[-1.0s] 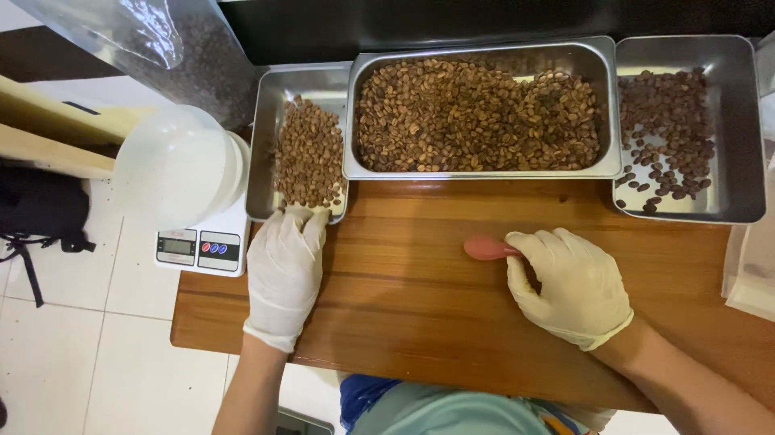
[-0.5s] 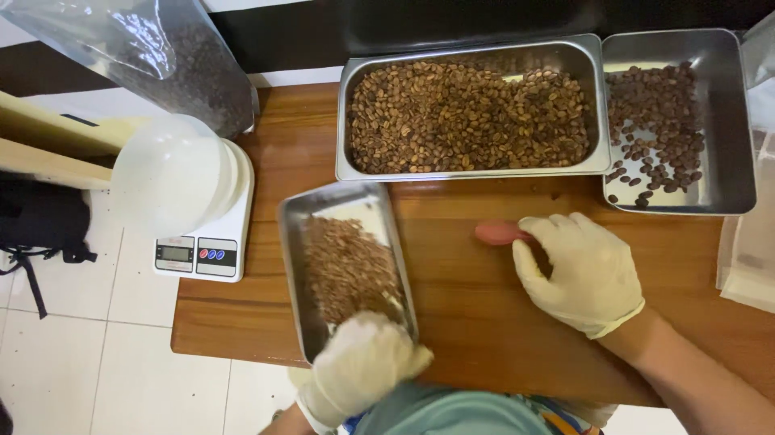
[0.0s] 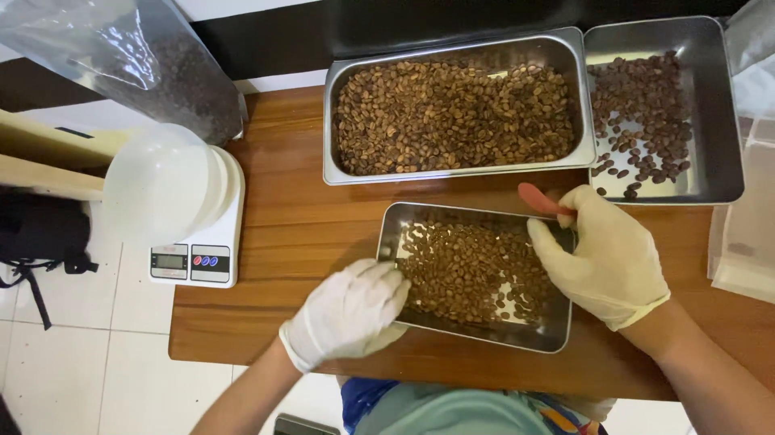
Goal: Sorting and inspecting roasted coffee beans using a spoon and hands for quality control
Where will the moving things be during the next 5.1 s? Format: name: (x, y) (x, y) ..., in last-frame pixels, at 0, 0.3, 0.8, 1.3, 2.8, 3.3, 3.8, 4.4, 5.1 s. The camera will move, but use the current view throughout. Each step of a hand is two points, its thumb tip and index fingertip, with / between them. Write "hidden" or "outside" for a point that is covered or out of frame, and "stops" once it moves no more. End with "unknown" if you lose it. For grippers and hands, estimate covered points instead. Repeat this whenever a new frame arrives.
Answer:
small steel tray of light brown coffee beans: (473, 275) (472, 267) (473, 241) (470, 243) (480, 230) (463, 260) (476, 249) (470, 256) (473, 249)
small red spoon: (541, 202) (564, 197) (550, 234) (560, 241) (596, 236) (553, 247) (574, 234) (557, 243) (564, 242)
left hand: (409, 331)/(407, 284) (406, 329)/(424, 222) (409, 315)/(410, 212) (389, 336)/(411, 214) (346, 341)/(370, 202) (375, 357)/(419, 235) (372, 359)/(405, 232) (394, 345)/(415, 229) (383, 347)/(412, 230)
right hand: (537, 225)/(562, 229) (547, 215)/(572, 218) (549, 218)/(589, 265) (565, 235)/(583, 271) (575, 226)/(611, 268) (541, 233)/(579, 281) (557, 225)/(584, 266) (544, 227)/(583, 271) (558, 230)/(585, 270)

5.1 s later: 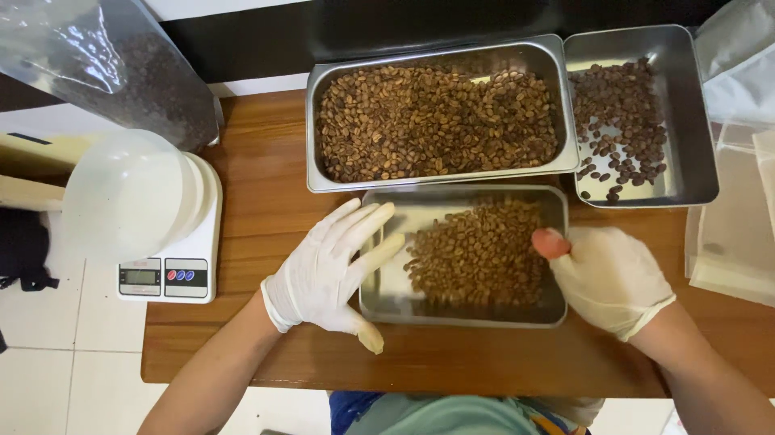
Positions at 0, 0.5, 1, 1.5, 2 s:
small steel tray of light brown coffee beans: (464, 255) (463, 263) (462, 266) (448, 279) (458, 271)
small red spoon: (551, 244) (545, 249) (580, 235) (551, 253) (580, 257)
left hand: (376, 360)/(402, 237) (388, 357)/(406, 236) (385, 369)/(377, 239) (352, 372)/(364, 221) (385, 371)/(380, 273)
right hand: (545, 233)/(572, 271) (537, 233)/(571, 277) (549, 239)/(577, 256) (526, 249)/(581, 273) (547, 239)/(597, 267)

